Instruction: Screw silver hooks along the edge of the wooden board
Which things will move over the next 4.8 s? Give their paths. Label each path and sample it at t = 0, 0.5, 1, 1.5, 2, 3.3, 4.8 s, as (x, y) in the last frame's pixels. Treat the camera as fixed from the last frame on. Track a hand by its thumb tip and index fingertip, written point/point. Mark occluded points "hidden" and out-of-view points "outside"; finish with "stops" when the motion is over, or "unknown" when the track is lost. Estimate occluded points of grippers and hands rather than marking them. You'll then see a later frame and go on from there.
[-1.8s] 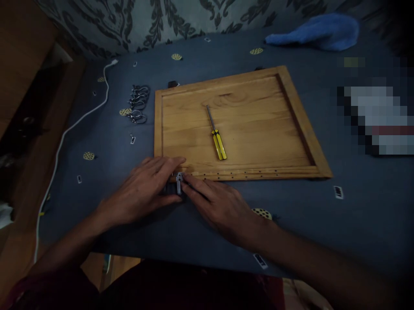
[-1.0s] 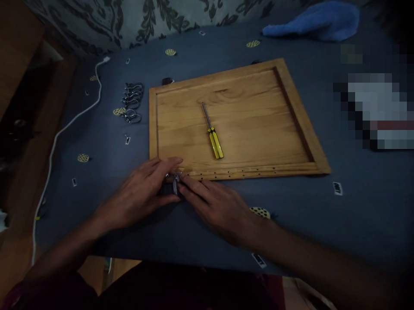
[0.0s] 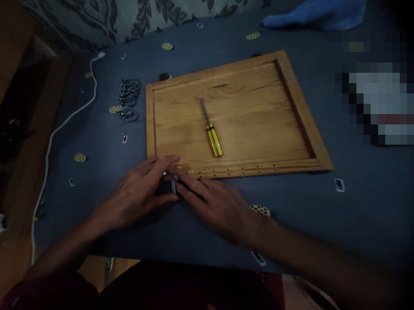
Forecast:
small silver screw: hidden hidden hidden hidden hidden (126, 139) (152, 159)
left hand: (177, 192)/(182, 162) (177, 192)/(182, 162) (177, 193)/(183, 162) (147, 155)/(147, 136) (130, 137)/(134, 134) (120, 136)/(122, 143) (154, 159)/(149, 158)
right hand: (192, 195)/(175, 184) (194, 195)/(175, 184) (194, 197)/(175, 185) (199, 195)/(177, 186) (202, 196)/(176, 186) (203, 195)/(175, 186) (198, 195)/(175, 185)

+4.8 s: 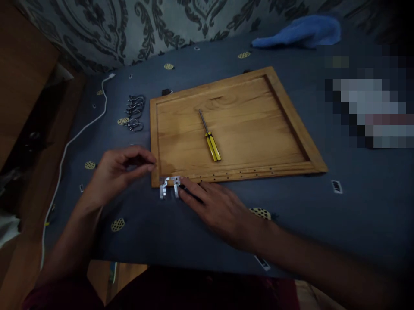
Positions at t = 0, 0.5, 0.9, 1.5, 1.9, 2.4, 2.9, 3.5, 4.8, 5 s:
yellow and black screwdriver: (211, 140) (211, 140) (211, 140) (211, 140) (211, 140) (211, 140) (211, 140) (211, 143) (174, 156) (173, 157)
small silver screw: (156, 164) (178, 177) (179, 177) (178, 178) (179, 179) (177, 179) (177, 179) hidden hidden hidden
left hand: (158, 164)/(154, 164) (178, 176)/(177, 180) (179, 175)/(177, 179) (178, 176)/(178, 179) (181, 177)/(181, 181) (179, 195)/(179, 173) (184, 200)/(176, 181) stops
right hand: (200, 199)/(177, 190) (199, 200)/(178, 190) (198, 199)/(178, 189) (198, 200)/(178, 189) (196, 199)/(178, 189) (199, 200)/(178, 190) (197, 200)/(177, 190) (209, 163)/(201, 146) (141, 156)/(167, 149) (141, 156)/(167, 150)

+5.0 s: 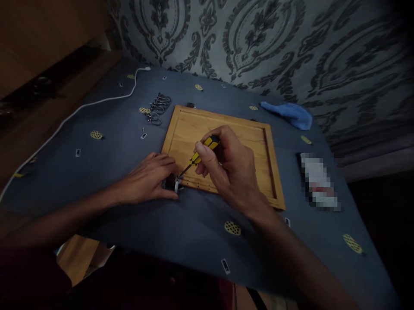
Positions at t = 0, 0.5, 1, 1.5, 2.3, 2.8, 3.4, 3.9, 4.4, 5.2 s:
yellow and black screwdriver: (198, 156) (195, 155) (189, 158) (190, 158) (195, 153) (193, 154) (194, 155) (198, 151) (194, 153) (188, 157)
right hand: (191, 144)/(201, 148) (183, 154)/(191, 150) (174, 164)/(190, 156) (174, 163)/(190, 155) (178, 156)/(198, 158) (176, 158)/(192, 156) (179, 161)/(189, 155) (180, 154)/(199, 155) unknown

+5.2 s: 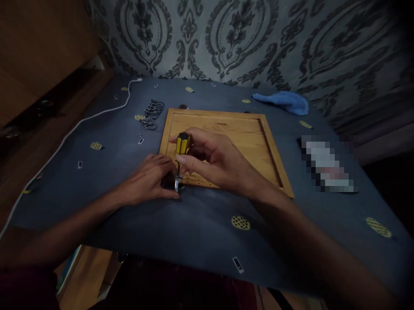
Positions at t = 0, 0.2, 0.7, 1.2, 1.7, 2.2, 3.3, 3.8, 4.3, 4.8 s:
yellow and black screwdriver: (181, 152) (178, 157) (188, 152) (194, 149) (190, 151) (186, 155) (193, 152) (188, 151) (188, 152) (195, 148)
right hand: (172, 158)/(186, 158) (172, 162)/(186, 162) (179, 157)/(198, 160) (179, 151)/(204, 153) (174, 155)/(200, 156) (176, 158)/(190, 163) (178, 151)/(200, 159) (179, 157)/(196, 161) (178, 159)/(194, 159) (179, 149)/(200, 155)

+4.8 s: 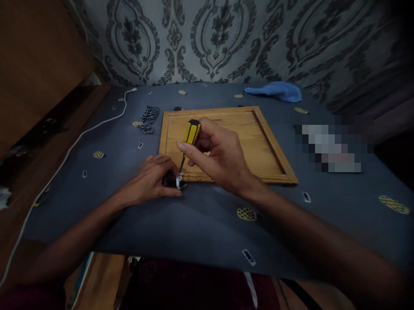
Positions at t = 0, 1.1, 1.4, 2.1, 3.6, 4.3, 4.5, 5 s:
yellow and black screwdriver: (189, 142) (183, 149) (186, 147) (185, 148) (188, 147) (188, 151) (189, 147) (190, 147)
right hand: (174, 145)/(194, 149) (175, 157)/(186, 156) (172, 150)/(191, 154) (173, 153)/(185, 155) (172, 150)/(191, 152) (175, 159)/(183, 159) (174, 155)/(186, 155) (174, 155)/(189, 155)

